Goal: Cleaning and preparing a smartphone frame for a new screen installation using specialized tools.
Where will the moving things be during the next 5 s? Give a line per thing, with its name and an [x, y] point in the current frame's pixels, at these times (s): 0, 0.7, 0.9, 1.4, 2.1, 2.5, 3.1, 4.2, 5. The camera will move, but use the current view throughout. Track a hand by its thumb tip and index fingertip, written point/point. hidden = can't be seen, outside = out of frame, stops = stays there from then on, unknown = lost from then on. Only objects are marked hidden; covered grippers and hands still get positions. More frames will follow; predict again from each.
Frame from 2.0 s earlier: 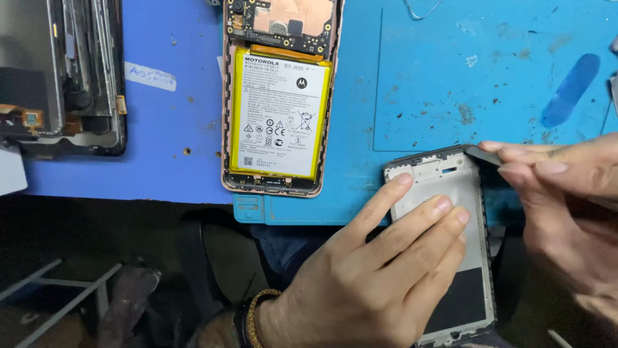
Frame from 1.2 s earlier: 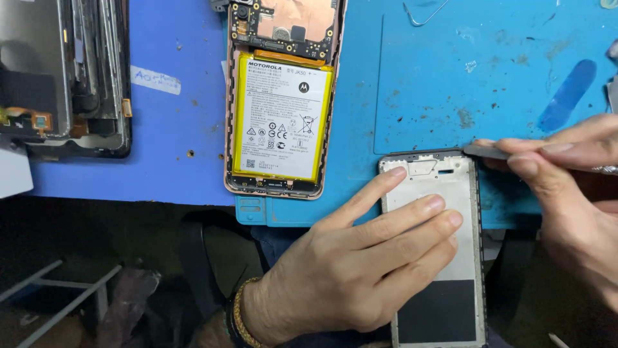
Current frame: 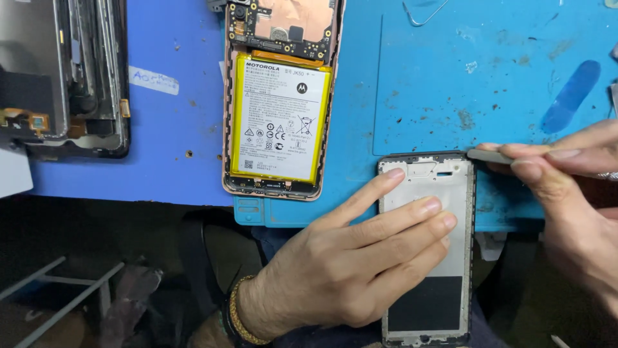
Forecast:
smartphone frame with silver plate and black rim: [426, 249] [427, 253] [428, 254] [424, 253] [424, 251] [424, 251] [421, 249] [420, 252] [433, 198]
metal-handled scraper knife: [563, 169] [559, 167] [556, 173] [551, 173] [556, 169] [549, 173] [551, 168] [556, 167] outside
left hand: [426, 262]/[438, 246] [429, 266]/[438, 247] [430, 267]/[438, 247] [423, 268]/[436, 247] [423, 263]/[435, 247] [424, 264]/[434, 247] [421, 262]/[432, 245] [418, 269]/[434, 247] [408, 240]/[429, 223]
right hand: [525, 157]/[526, 165] [522, 151]/[528, 147] [520, 153]/[531, 156] [515, 156]/[533, 158] [526, 161]/[546, 164] [508, 160]/[503, 168] [528, 155]/[533, 154] [524, 151]/[538, 149] [539, 135]/[571, 155]

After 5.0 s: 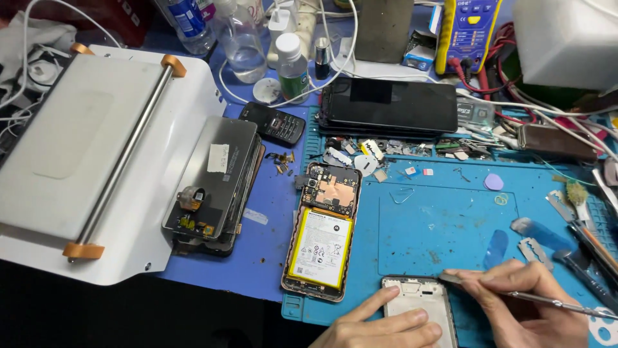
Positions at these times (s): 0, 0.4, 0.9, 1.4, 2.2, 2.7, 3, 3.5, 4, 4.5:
smartphone frame with silver plate and black rim: [423, 321] [421, 327] [422, 328] [421, 326] [422, 332] [423, 334] [427, 341] [414, 345] stops
metal-handled scraper knife: [529, 296] [533, 304] [538, 305] [529, 301] [535, 305] [531, 314] [536, 311] [498, 296] [500, 300] [502, 309]
left hand: outside/[424, 342] outside outside outside outside outside outside outside/[424, 339] stops
right hand: [473, 276]/[492, 287] [481, 282]/[502, 293] [484, 285]/[504, 295] [466, 284]/[488, 293] [477, 285]/[494, 294] [468, 287]/[493, 304] [476, 289]/[495, 301] [460, 280]/[476, 278] [473, 287]/[477, 298] [471, 294]/[471, 302]

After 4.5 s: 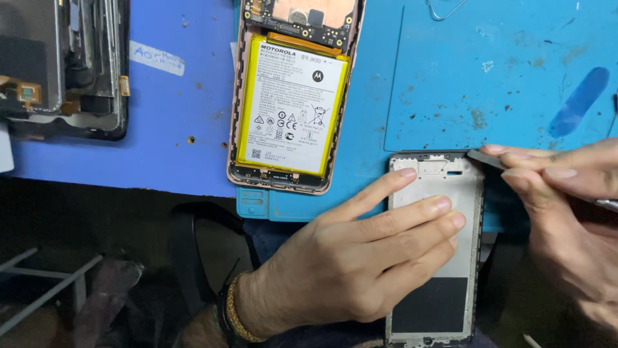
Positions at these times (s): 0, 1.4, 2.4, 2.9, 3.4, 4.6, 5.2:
right hand: [519, 164]/[513, 174] [514, 164]/[519, 171] [511, 170]/[522, 168] [534, 168]/[529, 173] [521, 169]/[514, 176] [529, 166]/[533, 177] [528, 168]/[534, 163]

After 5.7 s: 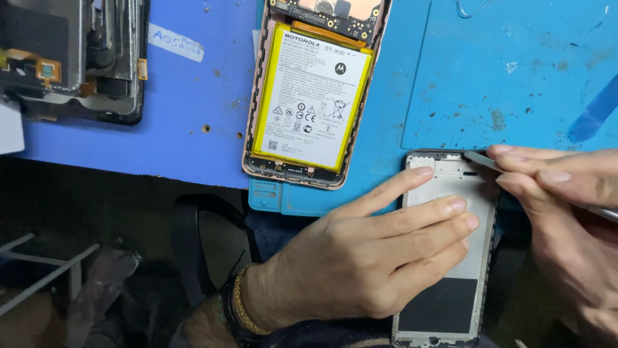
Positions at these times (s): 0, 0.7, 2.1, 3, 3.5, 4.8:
smartphone frame with silver plate and black rim: [445, 249] [465, 206] [460, 217] [473, 240] [444, 250] [429, 240]
metal-handled scraper knife: [560, 195] outside [584, 250] [602, 259] [583, 210] [551, 195]
left hand: [446, 265]/[458, 245] [430, 245]/[456, 232] [433, 251]/[465, 241] [451, 275]/[466, 264] [437, 260]/[460, 239] [423, 256]/[442, 234]
right hand: [517, 169]/[536, 179] [559, 152]/[578, 182] [524, 231]/[534, 203] [532, 237]/[539, 210] [507, 177]/[528, 165] [506, 156]/[514, 162]

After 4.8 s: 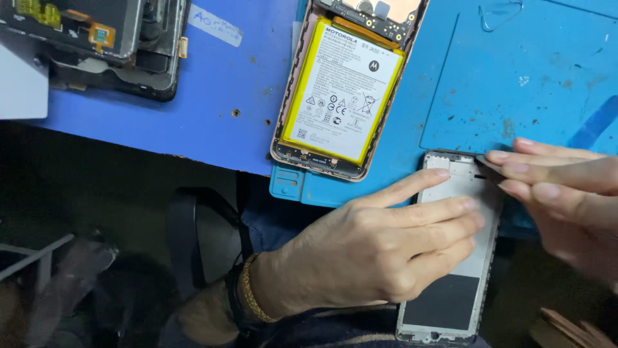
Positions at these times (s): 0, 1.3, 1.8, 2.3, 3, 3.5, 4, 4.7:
smartphone frame with silver plate and black rim: [452, 246] [450, 248] [453, 247] [464, 251] [500, 264] stops
metal-handled scraper knife: [560, 211] [537, 219] [547, 214] [586, 170] [595, 237] [590, 243] [587, 243] [585, 239]
left hand: [447, 262]/[465, 241] [449, 265]/[469, 242] [450, 263]/[472, 241] [467, 268]/[481, 245] [496, 274]/[516, 259] [493, 273]/[514, 257] [490, 277]/[514, 257] [490, 277]/[514, 257]
right hand: [515, 173]/[526, 178] [490, 197]/[496, 186] [508, 184]/[527, 182] [570, 189]/[574, 172] [542, 205]/[572, 201] [552, 214]/[559, 209] [533, 217]/[556, 211] [546, 205]/[571, 203]

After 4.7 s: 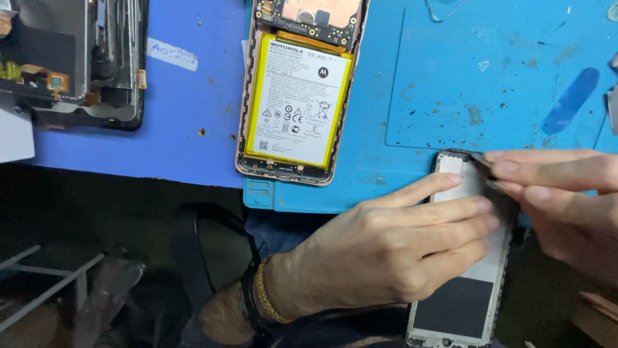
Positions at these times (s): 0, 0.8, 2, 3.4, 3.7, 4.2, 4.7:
metal-handled scraper knife: [557, 215] [576, 188] [562, 207] [554, 197] [540, 203] [539, 202] [562, 165]
right hand: [520, 182]/[540, 180] [540, 179]/[560, 173] [516, 174]/[518, 185] [510, 167]/[507, 179] [493, 176]/[505, 177] [488, 181]/[508, 184] [525, 148]/[532, 161]

